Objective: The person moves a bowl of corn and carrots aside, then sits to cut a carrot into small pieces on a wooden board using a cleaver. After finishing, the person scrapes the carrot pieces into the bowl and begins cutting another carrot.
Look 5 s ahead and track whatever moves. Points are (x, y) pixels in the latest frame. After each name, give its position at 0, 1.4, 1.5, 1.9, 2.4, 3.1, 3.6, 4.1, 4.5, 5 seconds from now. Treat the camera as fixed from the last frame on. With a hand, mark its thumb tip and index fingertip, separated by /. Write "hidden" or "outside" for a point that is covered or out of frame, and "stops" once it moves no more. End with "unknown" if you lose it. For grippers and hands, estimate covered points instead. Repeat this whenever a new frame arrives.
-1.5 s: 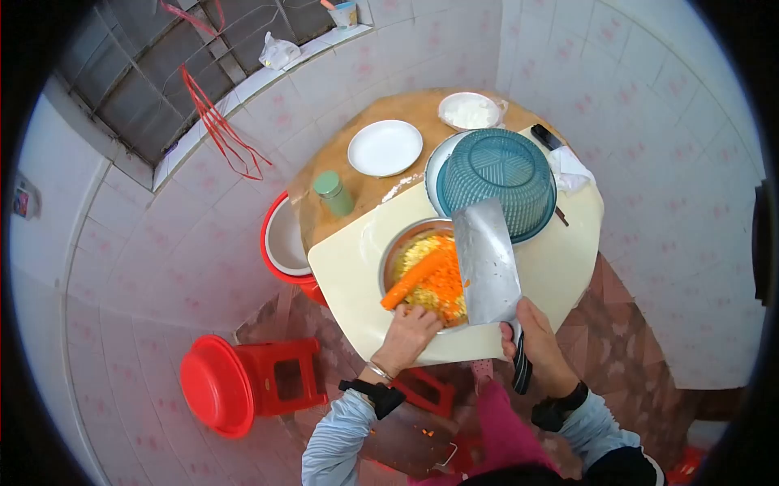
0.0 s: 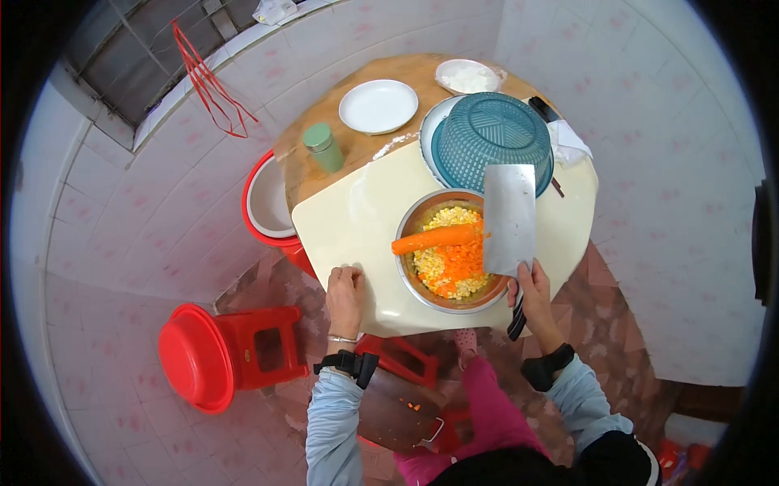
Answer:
steel bowl of corn and carrots: (454, 252) (435, 249) stops
cleaver: (510, 231) (402, 389) (399, 394) (392, 412) (381, 425) (388, 419) (387, 417) (385, 421) (386, 422) (375, 417)
peeled carrot: hidden (330, 389) (328, 396) (357, 453) (388, 474) (399, 454) (397, 419) (397, 426) stops
left hand: (360, 278)/(357, 273) (341, 402)/(326, 395) (336, 406)/(327, 404) (360, 459)/(358, 453) outside/(380, 480) (378, 460)/(377, 455) (375, 414)/(366, 411) (383, 423)/(371, 420) stops
right hand: (521, 263)/(512, 268) (425, 408)/(424, 400) (422, 416)/(421, 407) (419, 427)/(419, 420) (406, 433)/(407, 425) (411, 429)/(411, 417) (410, 430)/(414, 421) (410, 434)/(414, 427) (411, 436)/(415, 431) (399, 431)/(404, 426)

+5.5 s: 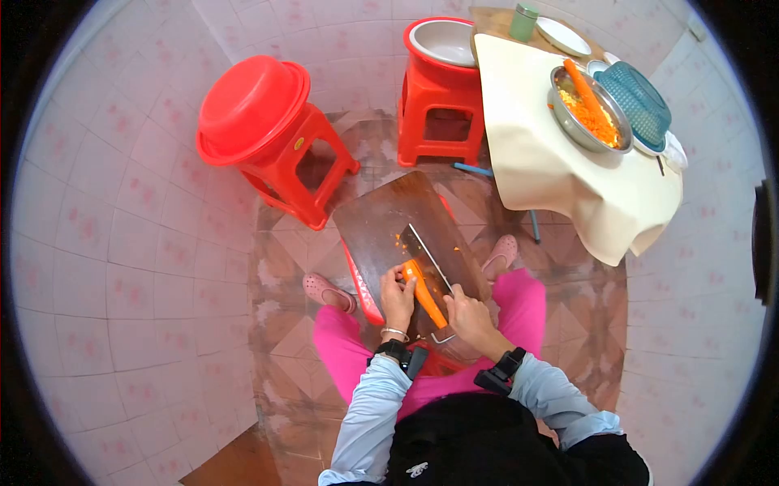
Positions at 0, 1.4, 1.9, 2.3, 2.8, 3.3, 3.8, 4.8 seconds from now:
cleaver: (427, 259) (433, 267) (425, 275) (431, 276) (430, 278) (411, 259) stops
right hand: (447, 298)/(455, 294) (453, 304)/(460, 301) (445, 309)/(452, 306) (454, 315)/(461, 311) (453, 315)/(461, 312) (434, 294)/(442, 290) (430, 291)/(440, 288) (425, 291)/(434, 288)

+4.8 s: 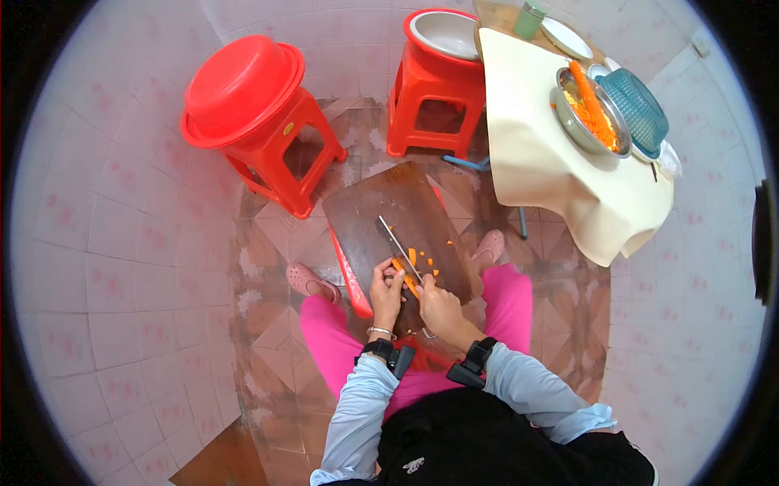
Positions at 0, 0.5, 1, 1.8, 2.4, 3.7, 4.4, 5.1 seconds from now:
cleaver: (399, 249) (405, 248) (401, 248) (418, 260) (434, 282) (456, 269) (442, 282) (431, 286)
peeled carrot: (409, 282) (414, 284) (412, 281) (419, 289) (421, 288) (424, 289) (416, 294) (411, 294)
left hand: (403, 270)/(392, 260) (404, 270)/(393, 260) (404, 271)/(393, 261) (405, 270)/(393, 259) (406, 270)/(394, 260) (421, 272)/(403, 262) (405, 282)/(393, 263) (403, 280)/(382, 265)
right hand: (418, 286)/(427, 283) (425, 286)/(434, 281) (420, 285)/(430, 283) (440, 297)/(449, 292) (453, 316)/(463, 314) (470, 307)/(477, 306) (460, 317)/(466, 314) (449, 322)/(456, 319)

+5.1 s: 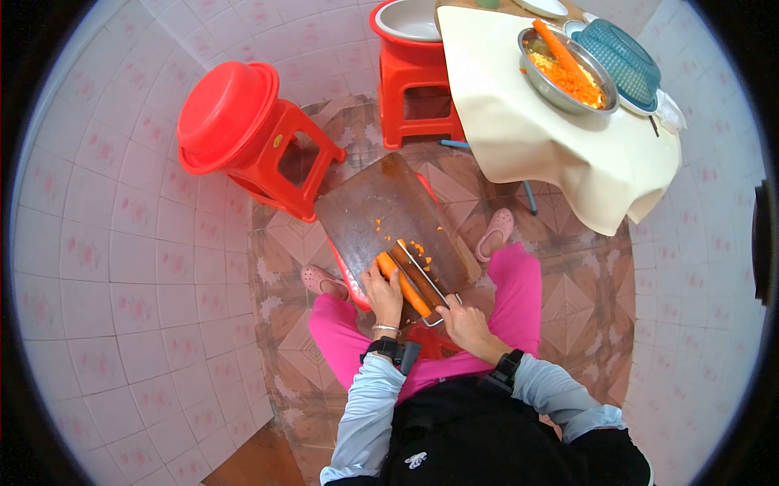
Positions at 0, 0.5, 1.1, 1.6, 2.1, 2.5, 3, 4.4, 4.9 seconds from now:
cleaver: (420, 275) (406, 267) (404, 247) (398, 247) (399, 249) (379, 225) (391, 240) (406, 259) (406, 250)
peeled carrot: (404, 284) (402, 275) (400, 266) stops
left hand: (395, 271)/(373, 258) (390, 263)/(374, 251) (384, 247)/(372, 238) stops
right hand: (441, 309)/(450, 305) (423, 305)/(433, 301) (427, 283)/(434, 279) (424, 283)/(429, 277) (421, 286)/(430, 282) (397, 256)/(409, 254) (413, 276)/(424, 272) (423, 291)/(435, 290) (424, 284)/(437, 283)

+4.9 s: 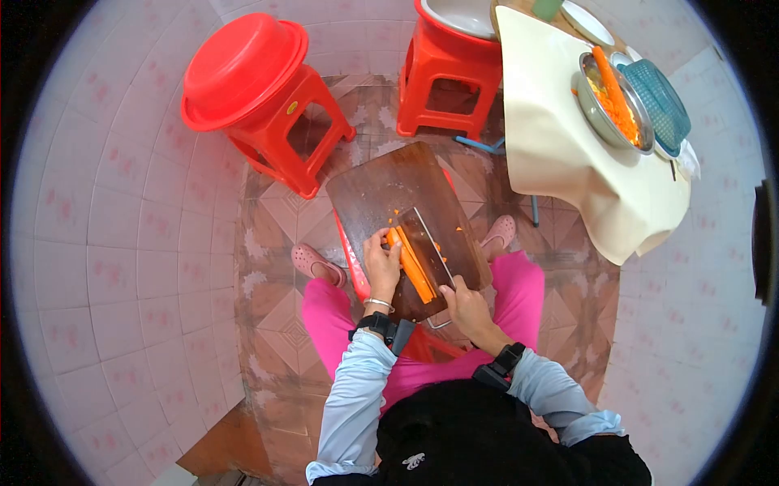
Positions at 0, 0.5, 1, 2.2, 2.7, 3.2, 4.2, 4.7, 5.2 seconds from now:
cleaver: (427, 249) (420, 245) (419, 245) (415, 243) (419, 253) (417, 246) (395, 212) (422, 263) (417, 247)
right hand: (443, 288)/(454, 288) (438, 285)/(449, 283) (437, 285)/(448, 283) (432, 281)/(444, 279) (431, 290)/(443, 290) (434, 285)/(446, 284) (409, 249)/(421, 247) (434, 300)/(445, 300) (436, 288)/(448, 285)

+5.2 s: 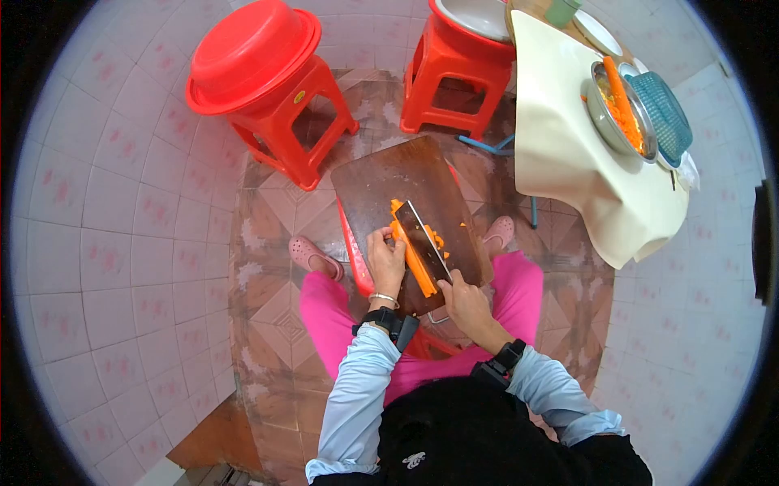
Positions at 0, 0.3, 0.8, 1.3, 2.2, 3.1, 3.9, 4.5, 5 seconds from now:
cleaver: (424, 242) (423, 244) (413, 227) (412, 229) (415, 243) (418, 243) (399, 212) (414, 239) (422, 258)
right hand: (442, 284)/(453, 281) (440, 283)/(451, 283) (429, 265)/(440, 266) (428, 266)/(440, 264) (429, 283)/(439, 285) (434, 283)/(445, 281) (412, 251)/(423, 252) (431, 275)/(440, 275) (434, 300)/(445, 299)

